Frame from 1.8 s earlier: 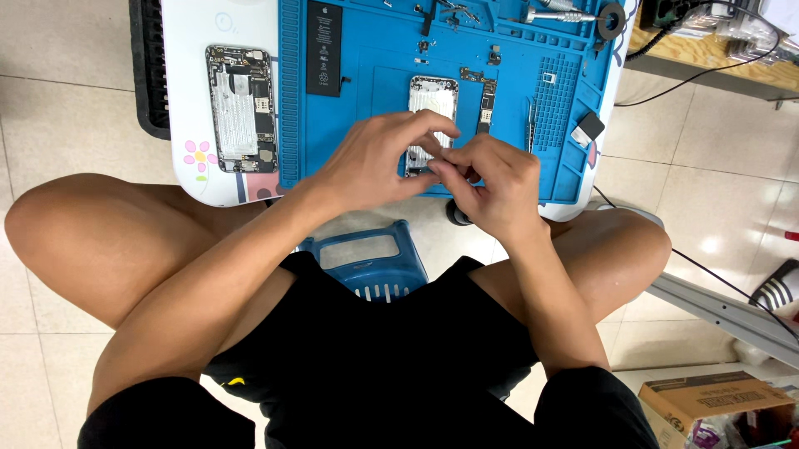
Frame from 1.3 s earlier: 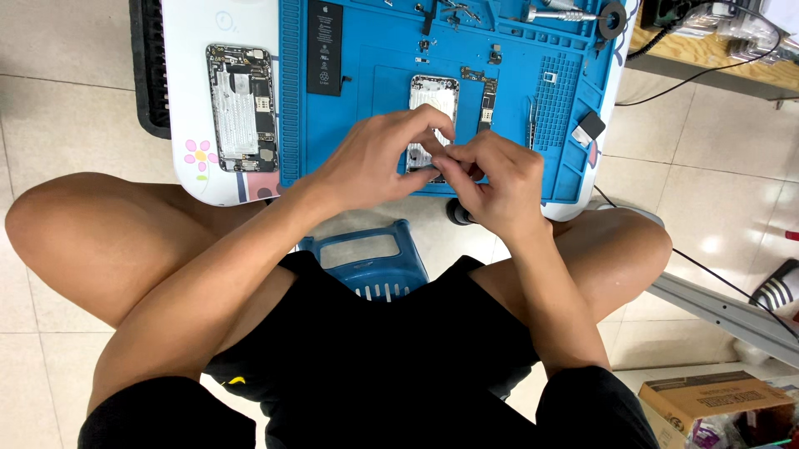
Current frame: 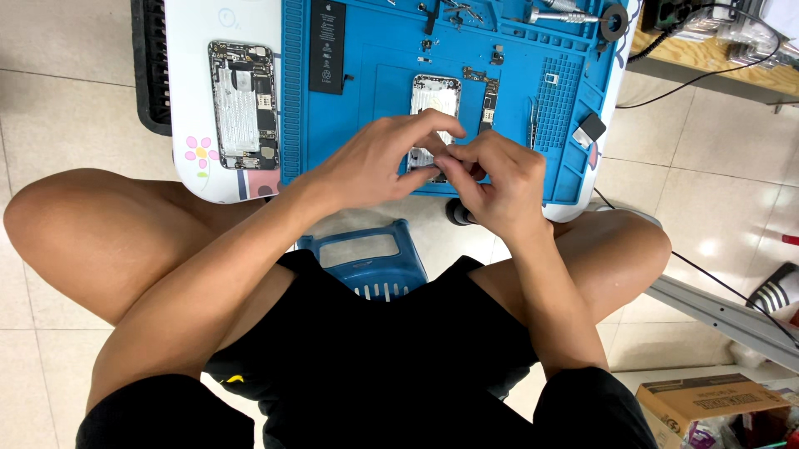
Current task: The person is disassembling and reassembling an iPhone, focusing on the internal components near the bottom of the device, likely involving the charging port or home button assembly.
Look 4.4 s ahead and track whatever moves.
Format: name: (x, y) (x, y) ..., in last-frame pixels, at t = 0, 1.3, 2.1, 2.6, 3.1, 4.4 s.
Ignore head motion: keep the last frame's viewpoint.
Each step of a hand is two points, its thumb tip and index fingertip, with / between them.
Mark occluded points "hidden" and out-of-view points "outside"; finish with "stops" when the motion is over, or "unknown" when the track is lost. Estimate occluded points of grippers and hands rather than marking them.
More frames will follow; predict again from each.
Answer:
light blue precision screwdriver: (447, 163) (445, 164) (440, 150) (433, 146) (428, 173) (426, 180)
left hand: (438, 174)/(466, 136) (423, 166)/(462, 125) (375, 122)/(397, 121) (374, 146)/(394, 126) stops
right hand: (442, 154)/(448, 151) (441, 154)/(447, 151) (454, 146)/(459, 129) (453, 149)/(470, 146) (436, 184)/(454, 184) (432, 190)/(451, 192)

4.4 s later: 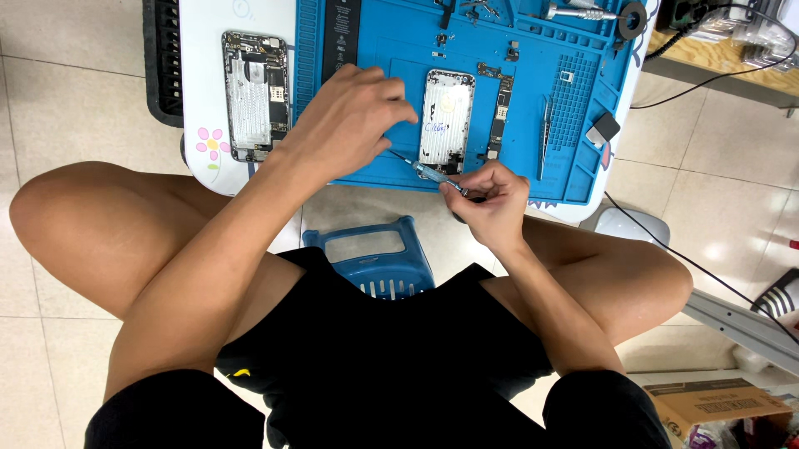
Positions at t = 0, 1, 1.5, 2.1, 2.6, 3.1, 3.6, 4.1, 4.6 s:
light blue precision screwdriver: (437, 176) (515, 141) (488, 158) (468, 170) (464, 171) (461, 171) (463, 163) (465, 162) (487, 158)
left hand: (387, 143)/(411, 119) (421, 157)/(427, 125) (415, 188)/(425, 156) (424, 181)/(418, 161) (421, 182)/(417, 162) (422, 181)/(420, 161) (417, 179)/(419, 161) (430, 169)/(409, 167) (437, 156)/(404, 169)
right hand: (443, 186)/(462, 189) (532, 140)/(534, 138) (508, 150)/(506, 149) (475, 166)/(477, 162) (469, 168)/(473, 165) (467, 169)/(470, 166) (474, 156)/(478, 156) (472, 153)/(479, 155) (511, 144)/(505, 153)

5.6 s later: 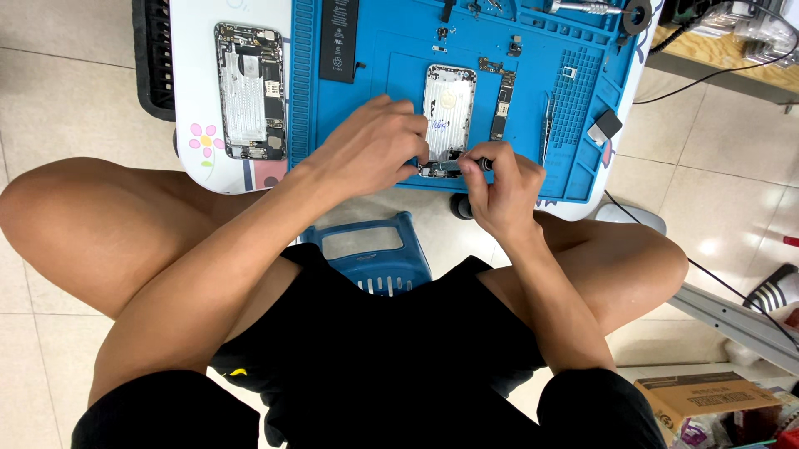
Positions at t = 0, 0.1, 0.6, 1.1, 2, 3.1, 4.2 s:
right hand: (463, 159)/(473, 158) (466, 158)/(474, 157) (466, 157)/(474, 156) (467, 155)/(475, 155) (454, 165)/(465, 160) (433, 165)/(440, 162) (434, 163)/(461, 163)

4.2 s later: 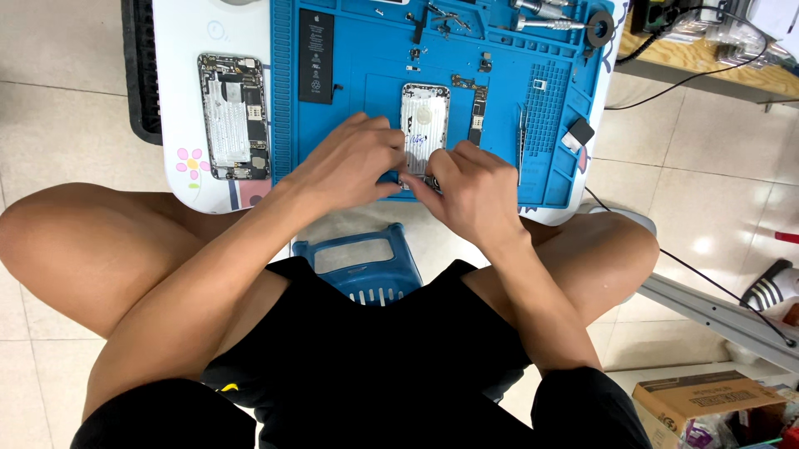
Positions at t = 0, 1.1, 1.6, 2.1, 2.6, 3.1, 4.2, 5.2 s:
left hand: (405, 188)/(382, 177) (428, 184)/(418, 174) (430, 184)/(433, 163) (429, 181)/(437, 158) (424, 176)/(451, 138) (422, 181)/(452, 138) (430, 187)/(453, 135) (430, 187)/(454, 130)
right hand: (410, 176)/(435, 175) (410, 179)/(426, 179) (415, 178)/(433, 179) (410, 175)/(436, 177) (421, 170)/(443, 178) (421, 164)/(446, 176) (432, 159)/(449, 172) (424, 159)/(445, 175)

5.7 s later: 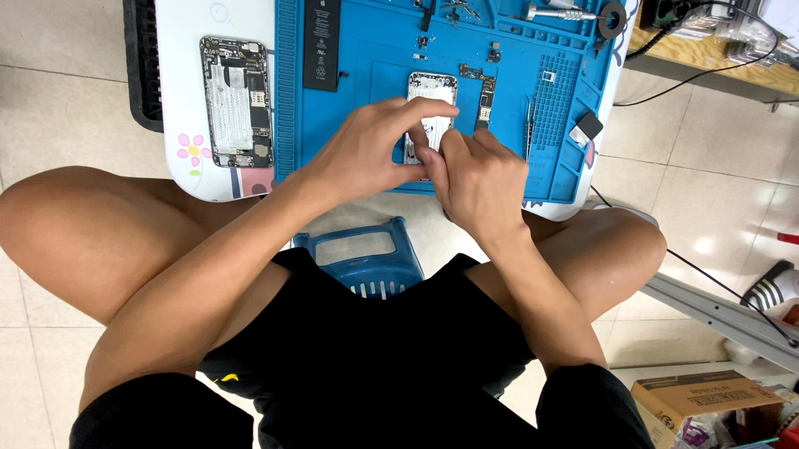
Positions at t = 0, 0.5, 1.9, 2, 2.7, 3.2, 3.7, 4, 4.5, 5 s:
light blue precision screwdriver: hidden hidden (438, 169) (438, 169) (423, 171) (422, 170) (433, 168) (434, 165) (423, 164) (437, 165)
left hand: (436, 172)/(456, 114) (441, 180)/(462, 116) (409, 176)/(410, 152) (412, 174)/(412, 154) (409, 170)/(384, 165) (411, 171)/(396, 160) stops
right hand: (427, 146)/(451, 165) (432, 145)/(452, 163) (428, 170)/(427, 163) (425, 172)/(425, 167) (401, 153)/(436, 173) (424, 159)/(431, 176) (429, 166)/(438, 163) (414, 157)/(431, 152) (424, 176)/(410, 163) (420, 163)/(429, 160)

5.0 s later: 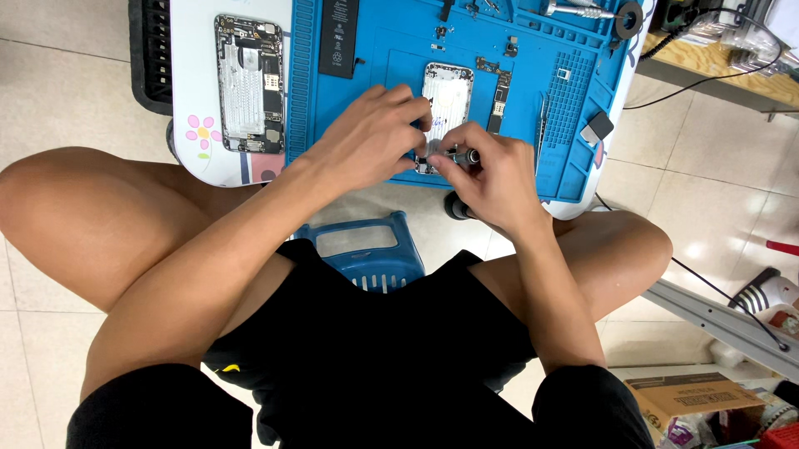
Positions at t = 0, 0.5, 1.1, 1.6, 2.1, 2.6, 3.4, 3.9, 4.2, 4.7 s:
light blue precision screwdriver: (453, 157) (475, 150) (516, 143) (517, 144) (521, 153) (527, 151) (525, 152) (523, 151) stops
left hand: (422, 167)/(408, 147) (420, 167)/(413, 149) (457, 161)/(465, 148) (457, 153)/(466, 146) (460, 148)/(470, 147) (461, 147)/(474, 145) (461, 143)/(474, 141) (462, 140)/(475, 134) (459, 133)/(471, 130) (460, 135)/(473, 126)
right hand: (436, 155)/(446, 151) (471, 126)/(468, 155) (555, 122)/(529, 138) (555, 122)/(528, 138) (553, 139)/(532, 154) (543, 142)/(542, 149) (531, 145)/(541, 149) (527, 145)/(537, 150) (514, 147)/(532, 146) (517, 145)/(523, 142)

